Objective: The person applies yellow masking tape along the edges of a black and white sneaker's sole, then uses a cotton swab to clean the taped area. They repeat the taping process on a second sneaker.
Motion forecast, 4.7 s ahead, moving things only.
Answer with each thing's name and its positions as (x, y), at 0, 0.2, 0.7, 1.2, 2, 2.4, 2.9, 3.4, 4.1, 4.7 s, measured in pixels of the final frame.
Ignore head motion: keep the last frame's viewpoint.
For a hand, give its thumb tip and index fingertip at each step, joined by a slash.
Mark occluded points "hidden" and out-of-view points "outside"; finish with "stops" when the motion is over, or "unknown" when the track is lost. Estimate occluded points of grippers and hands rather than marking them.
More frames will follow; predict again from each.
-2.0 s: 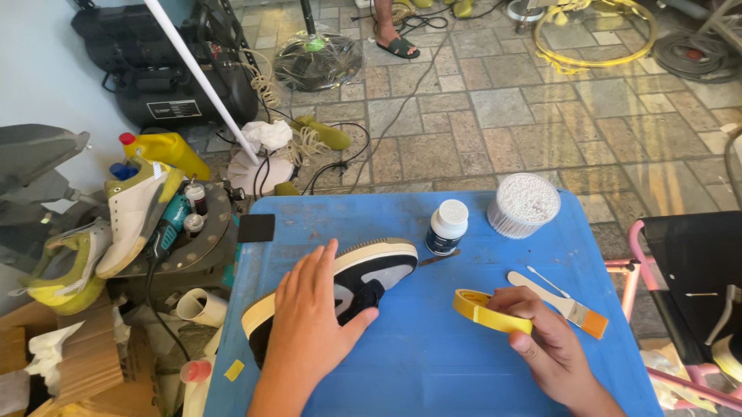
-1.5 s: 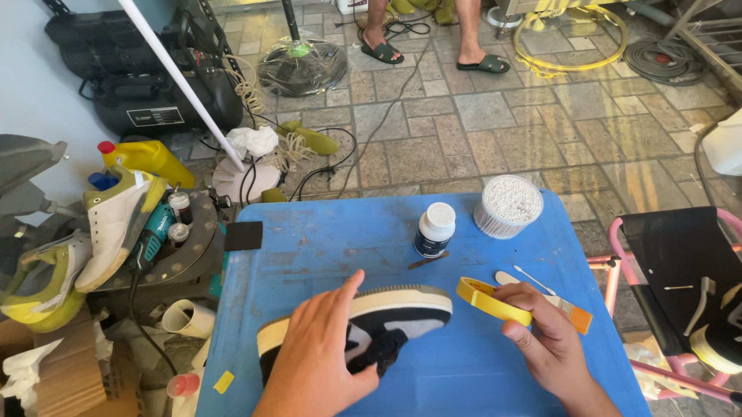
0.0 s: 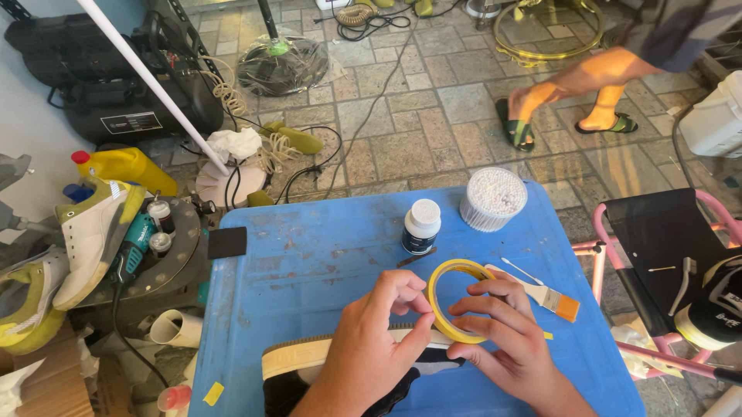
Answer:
yellow masking tape roll: (464, 301) (459, 305) (464, 299) (462, 304) (461, 321) (457, 325) (464, 320) (466, 334) stops
left hand: (431, 316)/(417, 286) (427, 317)/(413, 297) (420, 309)/(416, 293) (427, 312)/(420, 304) (396, 317)/(390, 324) (389, 323)/(383, 329) (395, 329)/(388, 333) stops
right hand: (446, 359)/(456, 324) (445, 363)/(460, 327) (451, 356)/(471, 328) (452, 360)/(473, 317) (473, 356)/(475, 327) (470, 342)/(475, 334) (489, 326)/(479, 298) (493, 345)/(481, 311) (490, 353)/(477, 308) unknown

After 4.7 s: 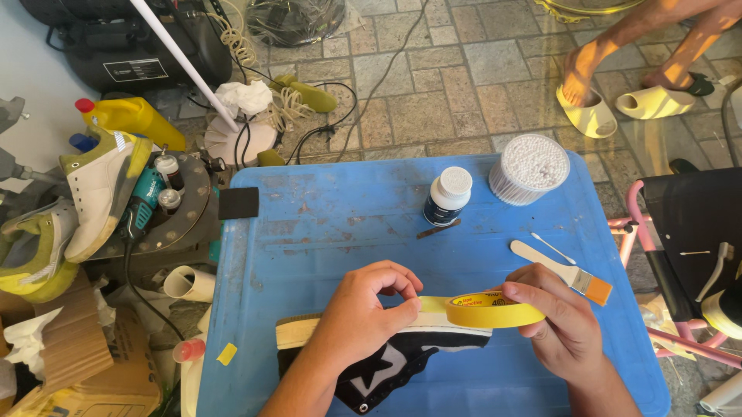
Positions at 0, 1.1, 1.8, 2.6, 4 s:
left hand: (415, 304)/(409, 302) (406, 301)/(399, 304) (405, 301)/(400, 305) (406, 304)/(400, 304) (409, 306)/(393, 304)

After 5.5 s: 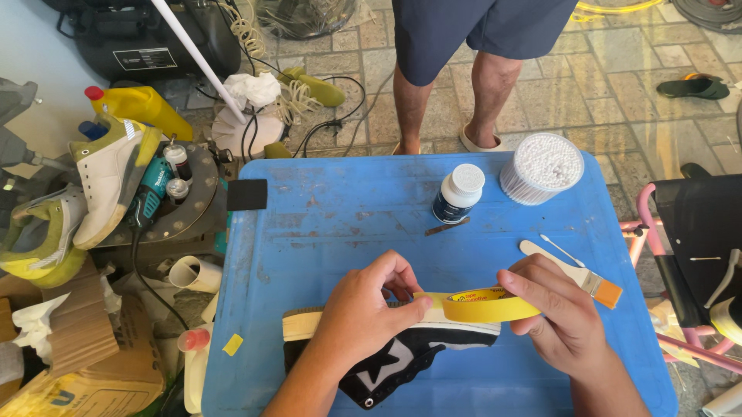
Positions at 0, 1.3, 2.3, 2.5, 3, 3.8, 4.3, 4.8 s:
yellow masking tape roll: (490, 306) (491, 301) (491, 305) (489, 303) (495, 301) (497, 307) (509, 304) (520, 307)
left hand: (429, 303)/(406, 290) (427, 301)/(416, 279) (424, 304)/(418, 281) (428, 302)/(424, 279) (440, 306)/(437, 279) (443, 309)/(440, 285) stops
right hand: (512, 333)/(500, 270) (527, 318)/(512, 270) (530, 320)/(513, 275) (532, 322)/(520, 277) (539, 321)/(524, 281) (537, 319)/(519, 286) (549, 318)/(530, 283) (560, 321)/(542, 285)

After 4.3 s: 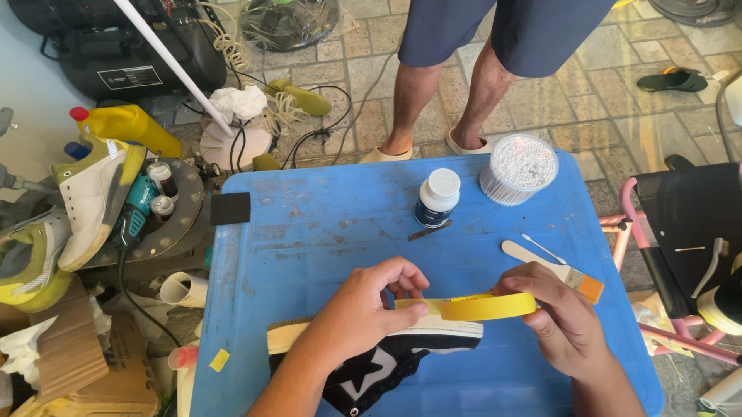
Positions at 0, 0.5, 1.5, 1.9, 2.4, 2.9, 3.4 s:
left hand: (427, 311)/(422, 291) (427, 313)/(423, 292) (434, 312)/(422, 291) (419, 294)/(413, 279) (404, 303)/(403, 282) (400, 304)/(400, 279) (399, 307)/(400, 282)
right hand: (527, 319)/(508, 285) (538, 322)/(520, 287) (539, 328)/(520, 292) (540, 328)/(523, 287) (540, 331)/(526, 287) (540, 328)/(528, 279) (529, 317)/(519, 275)

